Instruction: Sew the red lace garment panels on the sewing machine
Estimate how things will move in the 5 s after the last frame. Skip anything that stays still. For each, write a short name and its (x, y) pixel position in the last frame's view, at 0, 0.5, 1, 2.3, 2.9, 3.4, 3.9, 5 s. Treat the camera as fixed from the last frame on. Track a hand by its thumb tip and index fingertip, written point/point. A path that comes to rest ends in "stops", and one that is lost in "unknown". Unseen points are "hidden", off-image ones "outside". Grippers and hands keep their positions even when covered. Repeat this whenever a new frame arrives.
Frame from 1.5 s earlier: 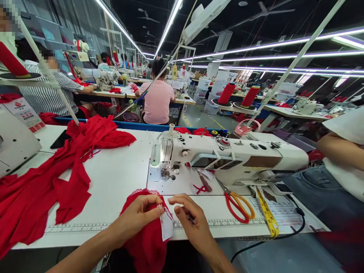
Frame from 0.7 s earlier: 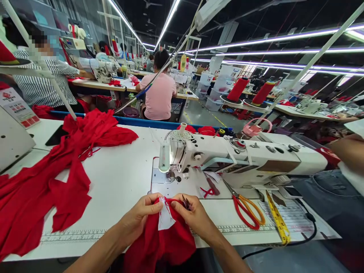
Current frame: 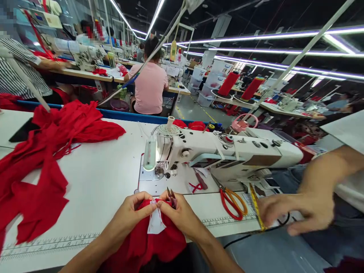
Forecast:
red lace garment panel with white label: (149, 239) (153, 239) (151, 244) (151, 243) (152, 244) (151, 245) (151, 249) (104, 178)
small metal thread snips: (171, 199) (182, 210) (178, 215) (183, 210) (183, 219) (184, 225) (188, 229) (165, 211)
left hand: (163, 201)/(157, 208) (162, 202)/(163, 208) (164, 202)/(163, 213) (160, 205)/(160, 207) (163, 205)/(160, 212) (164, 206)/(161, 215) (166, 214)/(163, 219) (136, 183)/(132, 180)
right hand: (161, 202)/(164, 206) (167, 202)/(163, 200) (165, 207)/(164, 213) (163, 213)/(169, 215) (169, 212)/(166, 216) (173, 218)/(172, 221) (177, 221)/(176, 225) (166, 213)/(165, 217)

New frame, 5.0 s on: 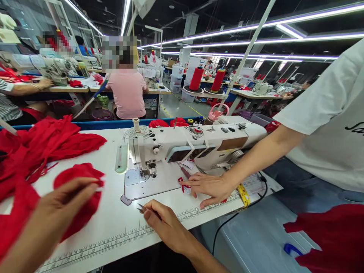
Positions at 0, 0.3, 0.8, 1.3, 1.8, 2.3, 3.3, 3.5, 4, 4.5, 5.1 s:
red lace garment panel with white label: (77, 193) (96, 212) (95, 214) (94, 213) (96, 211) (95, 211) (96, 211) (96, 211) (97, 210) (101, 208) (87, 213)
small metal thread snips: (144, 211) (143, 215) (137, 214) (137, 213) (139, 212) (141, 215) (139, 215) (138, 215) (138, 215) (142, 213) (95, 243)
left hand: (112, 191)/(111, 188) (132, 203)/(137, 205) (128, 204)/(135, 204) (129, 205)/(136, 204) (131, 207)/(137, 209) (130, 204)/(138, 206) (129, 205)/(134, 210) (129, 206)/(134, 212) (131, 210)/(132, 217) (132, 209)/(133, 216) (83, 230)/(89, 230)
right hand: (145, 213)/(146, 217) (142, 219)/(148, 231) (137, 219)/(141, 229) (137, 217)/(141, 231) (139, 213)/(140, 231) (140, 220)/(146, 232) (139, 214)/(143, 230) (138, 214)/(142, 230) (139, 210)/(144, 230) (141, 208)/(145, 227) (97, 234)/(96, 233)

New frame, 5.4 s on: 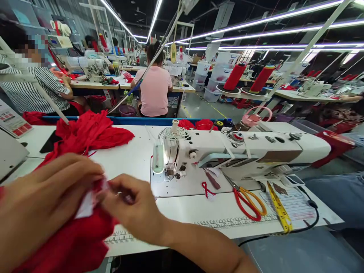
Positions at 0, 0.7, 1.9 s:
red lace garment panel with white label: (74, 239) (127, 211) (125, 210)
left hand: (108, 168)/(109, 175) (161, 195)/(164, 188) (160, 195)/(165, 189)
right hand: (100, 196)/(105, 198) (178, 184)/(174, 182) (169, 184)/(165, 188)

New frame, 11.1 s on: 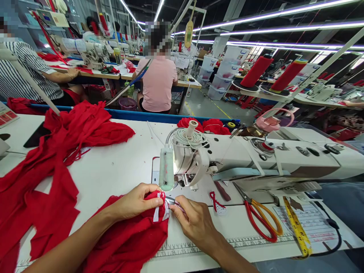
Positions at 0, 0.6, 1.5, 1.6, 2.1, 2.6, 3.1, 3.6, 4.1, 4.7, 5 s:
red lace garment panel with white label: (129, 235) (129, 235) (126, 236) (127, 236) (126, 236) (126, 238) (127, 235) (128, 235) (127, 235) (123, 239) (126, 237)
left hand: (165, 200)/(161, 206) (164, 200)/(159, 205) (164, 198)/(164, 200) (164, 196)/(164, 202) (166, 194)/(165, 202) (166, 198)/(167, 203) (164, 201)/(167, 203) (164, 202)/(163, 204) (165, 199)/(159, 203) (164, 192)/(161, 194) (162, 192)/(159, 173)
right hand: (174, 204)/(177, 213) (174, 203)/(178, 213) (167, 199)/(170, 205) (168, 198)/(170, 204) (170, 200)/(167, 203) (168, 199)/(170, 204) (169, 199)/(171, 205) (168, 200)/(171, 205) (164, 199)/(164, 201) (169, 194)/(177, 202) (175, 197)/(173, 199)

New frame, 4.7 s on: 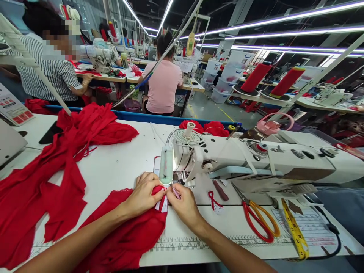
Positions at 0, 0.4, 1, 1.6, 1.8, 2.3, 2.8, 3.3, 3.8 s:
red lace garment panel with white label: (125, 229) (128, 228) (134, 223) (122, 211) (119, 210) (121, 208) (122, 204) (125, 203) (126, 214)
left hand: (164, 189)/(162, 191) (162, 189)/(160, 172) unknown
right hand: (169, 190)/(176, 199) (175, 194)/(173, 196) (176, 194)/(167, 189) (176, 193)/(169, 188) (179, 191)/(170, 186) (182, 188)/(175, 182) (183, 187)/(177, 189) (182, 189)/(176, 187) (180, 191)/(170, 182)

